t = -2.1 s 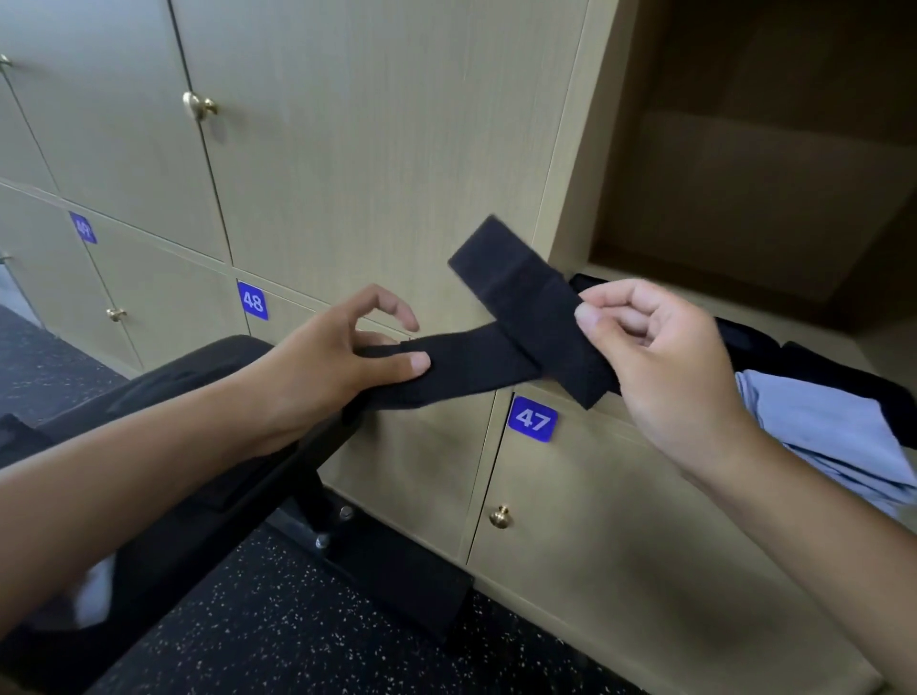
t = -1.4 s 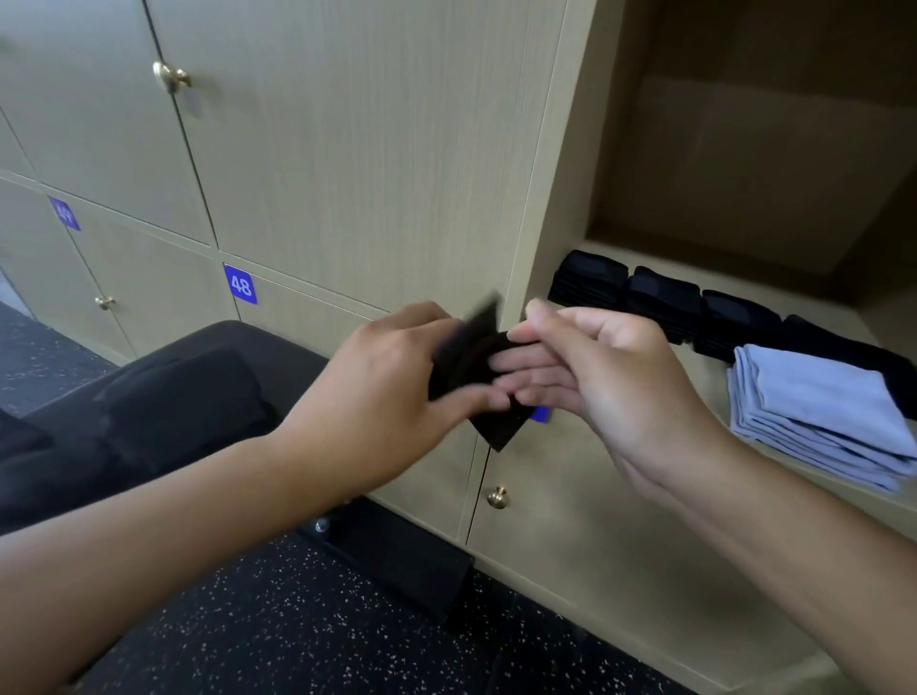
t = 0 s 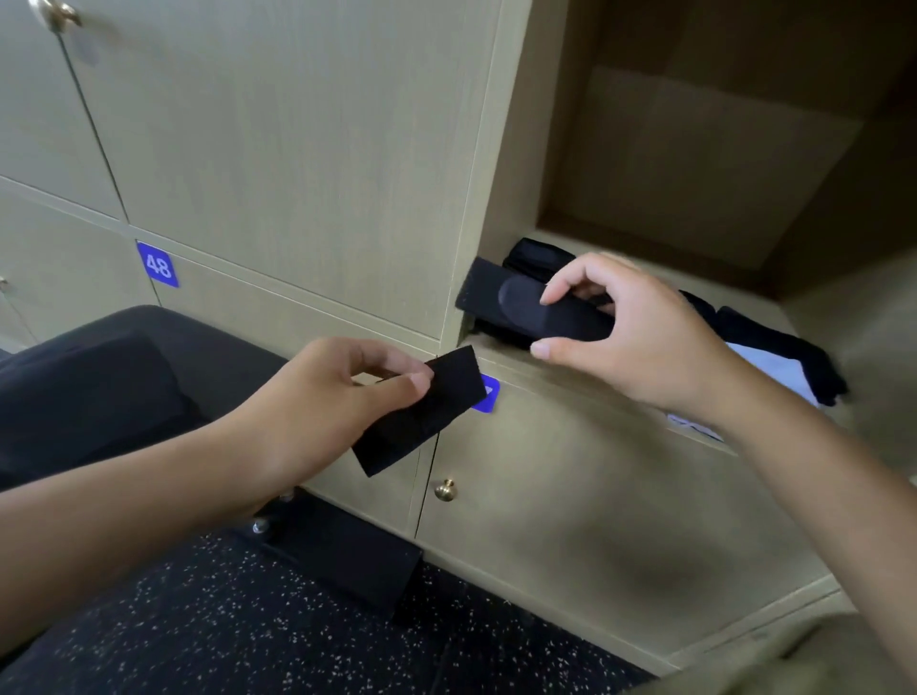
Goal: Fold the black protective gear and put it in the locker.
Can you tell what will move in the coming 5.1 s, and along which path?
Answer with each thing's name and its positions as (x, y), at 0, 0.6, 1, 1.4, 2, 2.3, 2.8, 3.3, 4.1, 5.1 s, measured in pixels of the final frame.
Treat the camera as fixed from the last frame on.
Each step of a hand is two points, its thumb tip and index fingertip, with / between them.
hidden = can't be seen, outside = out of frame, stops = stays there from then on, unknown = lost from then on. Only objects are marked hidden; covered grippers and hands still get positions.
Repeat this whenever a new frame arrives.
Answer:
narrow black knee strap: (530, 305) (534, 317) (524, 327) (535, 328) (570, 340) (570, 340) (570, 340) (570, 340) hidden hidden
narrow black knee strap: (423, 411) (439, 424) (426, 418) (416, 369) (425, 323) (460, 329) (457, 333) (555, 279) (533, 318) (542, 339)
left hand: (430, 379)/(438, 390) (437, 396)/(441, 404) (437, 388)/(441, 392) (405, 374)/(409, 342) (417, 351)/(398, 334) (455, 388)/(447, 363) (453, 382)/(445, 353) (412, 372)/(406, 376) (415, 390)/(407, 394) (279, 325)/(272, 321)
right hand: (534, 347)/(547, 305) (536, 340)/(543, 312) (528, 354)/(533, 326) (539, 357)/(534, 313) (445, 326)/(449, 366) (420, 340)/(424, 359) (436, 340)/(451, 327) (551, 313)/(562, 265) (529, 344)/(536, 313) (435, 350)/(436, 335)

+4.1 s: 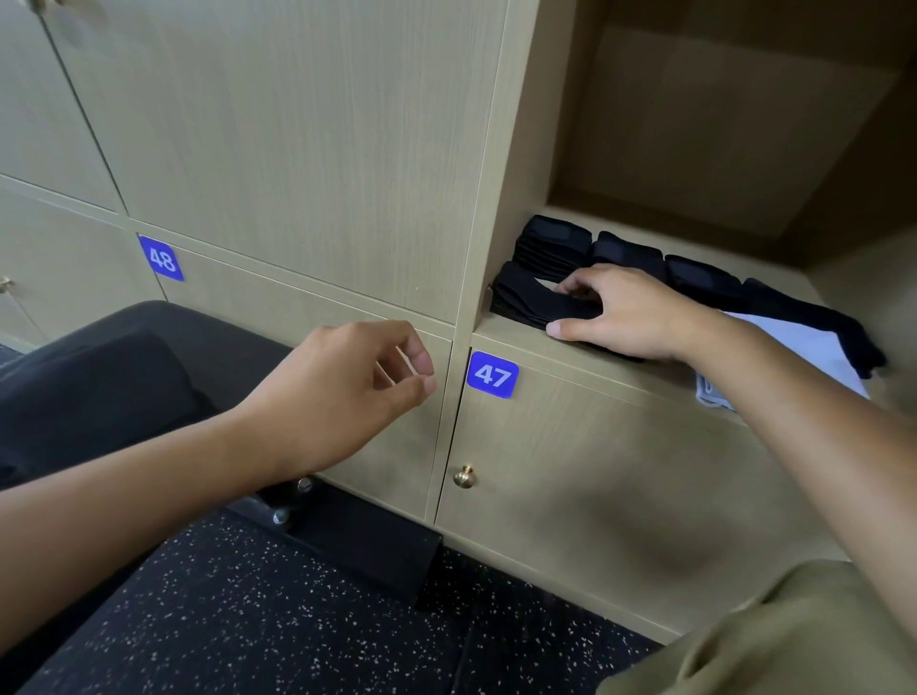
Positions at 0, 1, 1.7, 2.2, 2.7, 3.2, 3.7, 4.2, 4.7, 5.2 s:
narrow black knee strap: (552, 298) (573, 315) stops
black knee sleeve with gray ring: (93, 394) (93, 394) (93, 394) (46, 390) (78, 260) (230, 305) (306, 329) (327, 316) (433, 378) (418, 412)
black knee sleeve: hidden hidden hidden (168, 423) (109, 343) (225, 393) (173, 402) (187, 381) stops
left hand: (434, 378)/(426, 382) (290, 315)/(282, 311) (151, 472)/(132, 386) (87, 335)/(60, 317) (88, 236)/(101, 241) (184, 304)/(221, 310) (148, 338)/(118, 320) (284, 295)/(340, 360) (313, 469)/(344, 456) (337, 352)/(313, 369)
right hand: (548, 326)/(553, 293) (453, 335)/(454, 319) (302, 397)/(304, 384) (304, 390)/(311, 376) (290, 330)/(322, 276) (353, 275)/(342, 275) (370, 261)/(347, 265) (439, 234)/(377, 237) (545, 261)/(500, 256) (504, 347)/(498, 342)

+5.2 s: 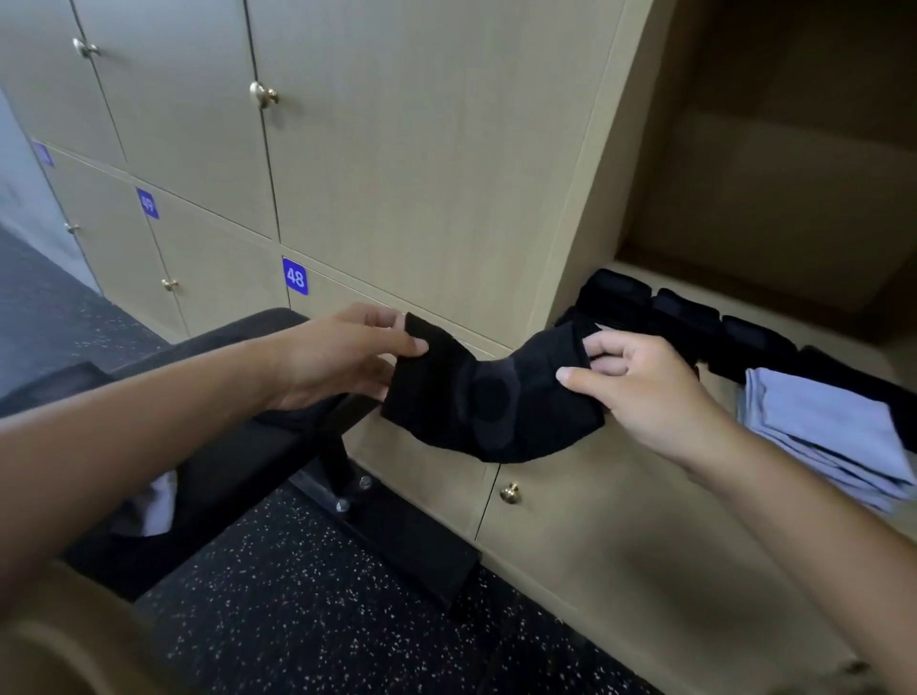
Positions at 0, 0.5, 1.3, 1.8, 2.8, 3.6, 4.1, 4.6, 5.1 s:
black knee sleeve with gray ring: (491, 398) (526, 410) (593, 370) (613, 340) (660, 353) (655, 376) (640, 354) (689, 349) (862, 289)
left hand: (431, 357)/(410, 368) (528, 370)/(501, 366) (547, 321)/(564, 338) (565, 316)/(550, 299) (629, 363)/(638, 307) (672, 352)/(645, 322) (623, 312)/(606, 323) (633, 347)/(604, 315) (638, 374)/(630, 341)
right hand: (559, 370)/(555, 365) (539, 381)/(537, 368) (607, 363)/(610, 333) (652, 348)/(635, 321) (680, 359)/(673, 322) (674, 345)/(747, 269) (640, 399)/(658, 361) (735, 341)/(774, 314) (866, 288)/(879, 250)

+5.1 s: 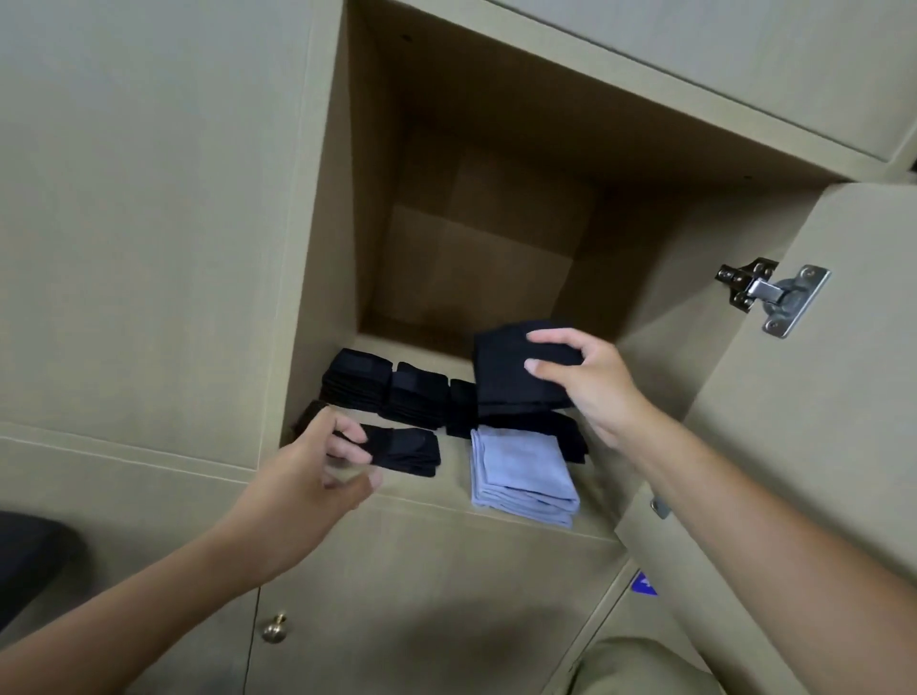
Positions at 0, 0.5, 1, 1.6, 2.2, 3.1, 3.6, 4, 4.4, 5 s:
black knee sleeve with gray ring: (521, 368) (561, 371) (540, 396) (541, 411) (536, 423) (525, 430) stops
left hand: (379, 473)/(367, 442) (361, 475)/(353, 453) (355, 488)/(348, 466) (353, 501)/(347, 481) (336, 507)/(328, 492) (215, 478)/(202, 483) (12, 522)/outside outside outside (34, 439)/outside
right hand: (524, 365)/(526, 337) (567, 367)/(559, 346) (551, 396)/(540, 377) (537, 420)/(549, 405) (505, 407)/(517, 396) (368, 454)/(361, 447) (230, 530)/(219, 511) (136, 569)/(126, 548) (131, 583)/(122, 561) (152, 510)/(163, 467)

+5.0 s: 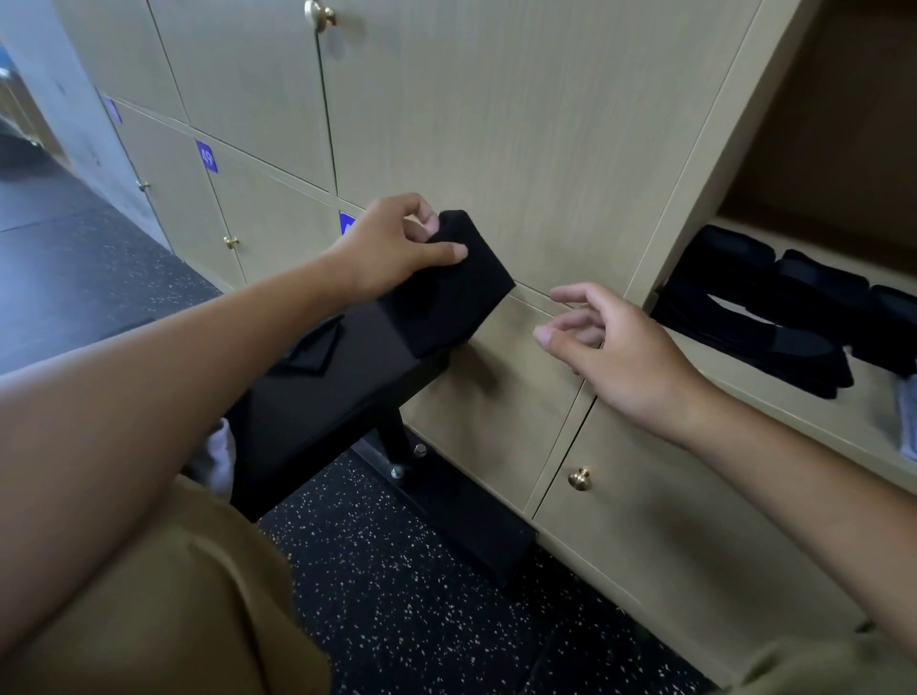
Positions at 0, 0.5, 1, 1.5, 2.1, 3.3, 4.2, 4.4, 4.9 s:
black knee sleeve: (447, 287) (531, 332) (583, 342) (588, 308) (683, 300) outside outside outside outside
left hand: (465, 249)/(428, 238) (573, 273)/(532, 272) (590, 292)/(544, 301) (567, 277)/(533, 239) (618, 341)/(623, 288) (698, 376)/(712, 347) (659, 396)/(668, 370) (653, 402)/(662, 376) (627, 403)/(637, 372)
right hand: (537, 326)/(544, 295) (556, 321)/(550, 298) (600, 297)/(603, 281) (601, 347)/(632, 260) (751, 261)/(776, 265) outside outside outside outside

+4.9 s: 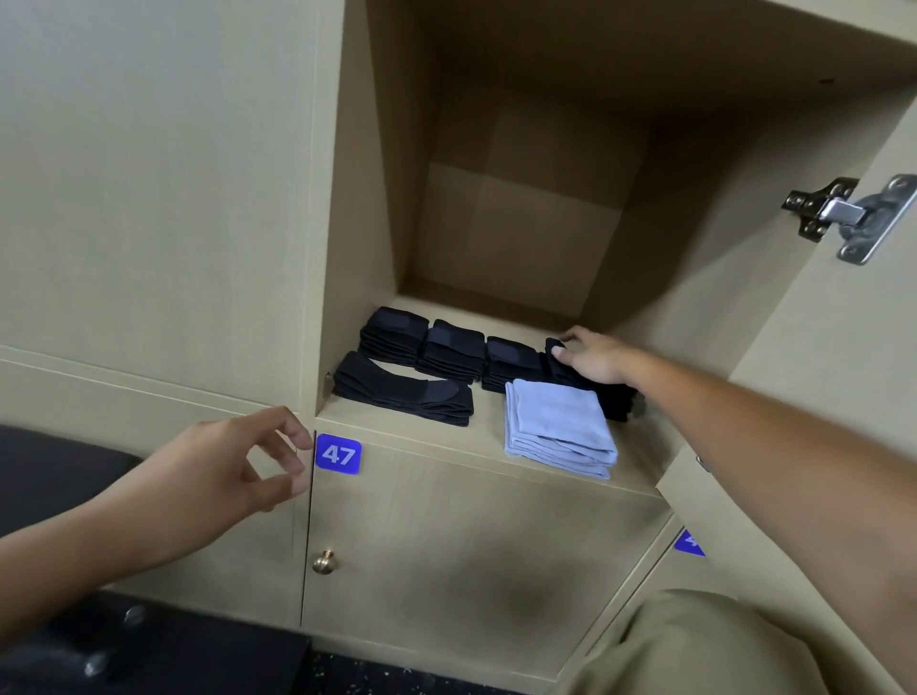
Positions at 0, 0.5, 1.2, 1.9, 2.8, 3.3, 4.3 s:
stack of black wrist wraps: outside outside outside outside outside outside (212, 468)
black wrist wrap: outside outside outside outside outside outside (155, 493)
left hand: (306, 485)/(308, 455) (165, 483)/(159, 460) outside outside outside outside (153, 453)/(188, 448)
right hand: (554, 347)/(563, 340) (518, 312)/(525, 331) (8, 566)/(8, 535) outside outside outside (281, 488)/(205, 390)

